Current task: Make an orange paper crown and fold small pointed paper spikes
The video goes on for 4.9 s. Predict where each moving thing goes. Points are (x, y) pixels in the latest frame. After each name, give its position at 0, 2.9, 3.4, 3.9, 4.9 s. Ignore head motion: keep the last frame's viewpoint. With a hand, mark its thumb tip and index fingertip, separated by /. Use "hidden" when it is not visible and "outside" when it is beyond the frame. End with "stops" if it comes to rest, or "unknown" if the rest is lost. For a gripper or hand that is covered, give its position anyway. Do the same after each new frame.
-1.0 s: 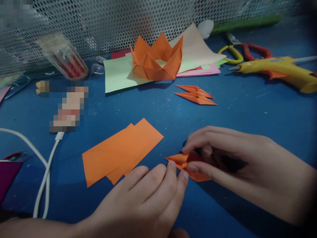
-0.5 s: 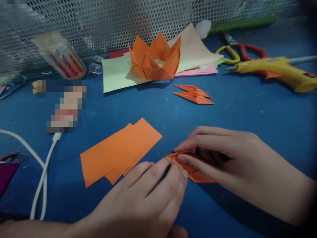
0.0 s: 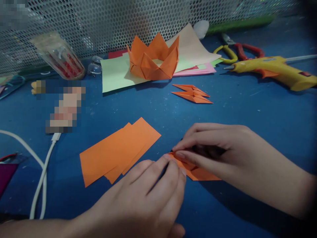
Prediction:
left hand: (185, 209)/(183, 170) (183, 200)/(180, 168) (186, 206)/(185, 170) (186, 210)/(186, 170) (187, 214)/(187, 171)

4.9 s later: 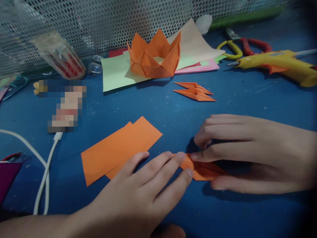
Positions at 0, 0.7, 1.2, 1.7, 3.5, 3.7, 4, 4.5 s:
folded orange paper spike: (199, 168) (198, 161) (198, 152) (199, 144) (185, 146) (186, 145) (184, 144) (180, 144)
orange paper rectangle: (140, 140) (140, 140) (140, 140) (145, 162) (117, 142) stops
orange paper rectangle: (109, 153) (109, 153) (109, 153) (108, 155) (89, 165) stops
left hand: (189, 218)/(189, 172) (178, 200)/(174, 154) (177, 218)/(180, 184) (183, 231)/(209, 226) (192, 231)/(185, 160) (192, 230)/(186, 162) (188, 212)/(179, 163) (161, 147)/(167, 161)
right hand: (207, 173)/(198, 168) (201, 164)/(193, 159) unknown

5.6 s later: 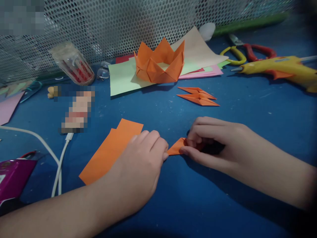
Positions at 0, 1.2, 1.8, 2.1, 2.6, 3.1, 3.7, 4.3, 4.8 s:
folded orange paper spike: (181, 147) (182, 145) (180, 145) (186, 145) (190, 144) (191, 154) stops
left hand: (161, 144)/(164, 159) (164, 158)/(164, 159) (160, 157)/(162, 159) (160, 155)/(162, 158) (166, 164)/(177, 154) (173, 166)/(185, 158) (172, 166)/(184, 158) (166, 167)/(180, 156) (170, 166)/(182, 158)
right hand: (182, 143)/(195, 155) (181, 143)/(197, 155) (181, 141)/(191, 147) (186, 140)/(179, 142) (193, 141)/(180, 143) (187, 144)/(182, 152) (193, 145)/(182, 150) (189, 141)/(178, 150) (193, 142)/(187, 151)

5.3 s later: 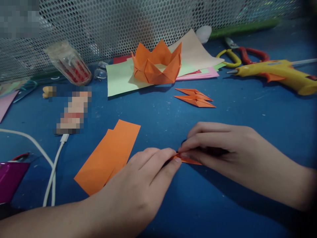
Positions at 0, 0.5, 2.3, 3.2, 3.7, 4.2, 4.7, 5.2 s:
folded orange paper spike: (188, 159) (189, 159) (183, 153) (190, 158) (191, 158) (193, 158) (199, 163) (207, 178)
left hand: (163, 174)/(177, 162) (165, 170)/(175, 163) (164, 168)/(173, 159) (160, 170)/(179, 157) (181, 175)/(178, 168) (180, 178)/(184, 163) (166, 159)/(174, 171) (162, 167)/(167, 183)

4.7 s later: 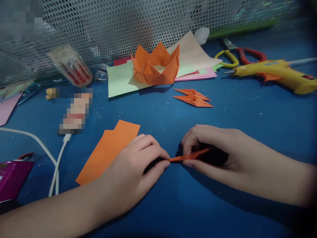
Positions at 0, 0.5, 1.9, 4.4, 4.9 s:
folded orange paper spike: (190, 156) (193, 176) hidden hidden hidden
left hand: (161, 153)/(169, 164) (156, 159)/(161, 174) (169, 183)/(165, 186) unknown
right hand: (183, 154)/(188, 162) (181, 167)/(175, 174) (183, 195)/(181, 209) (224, 232)/outside (192, 213)/outside

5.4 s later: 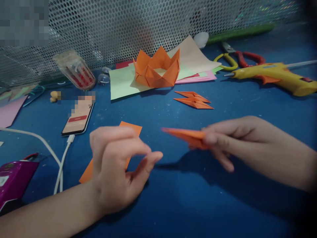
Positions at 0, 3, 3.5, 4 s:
folded orange paper spike: (193, 138) (188, 98) stops
orange paper rectangle: (129, 129) (140, 139) (133, 141) (162, 141)
left hand: (151, 150)/(146, 144) (133, 137)/(143, 145) (116, 121)/(129, 132) (139, 125)/(141, 123)

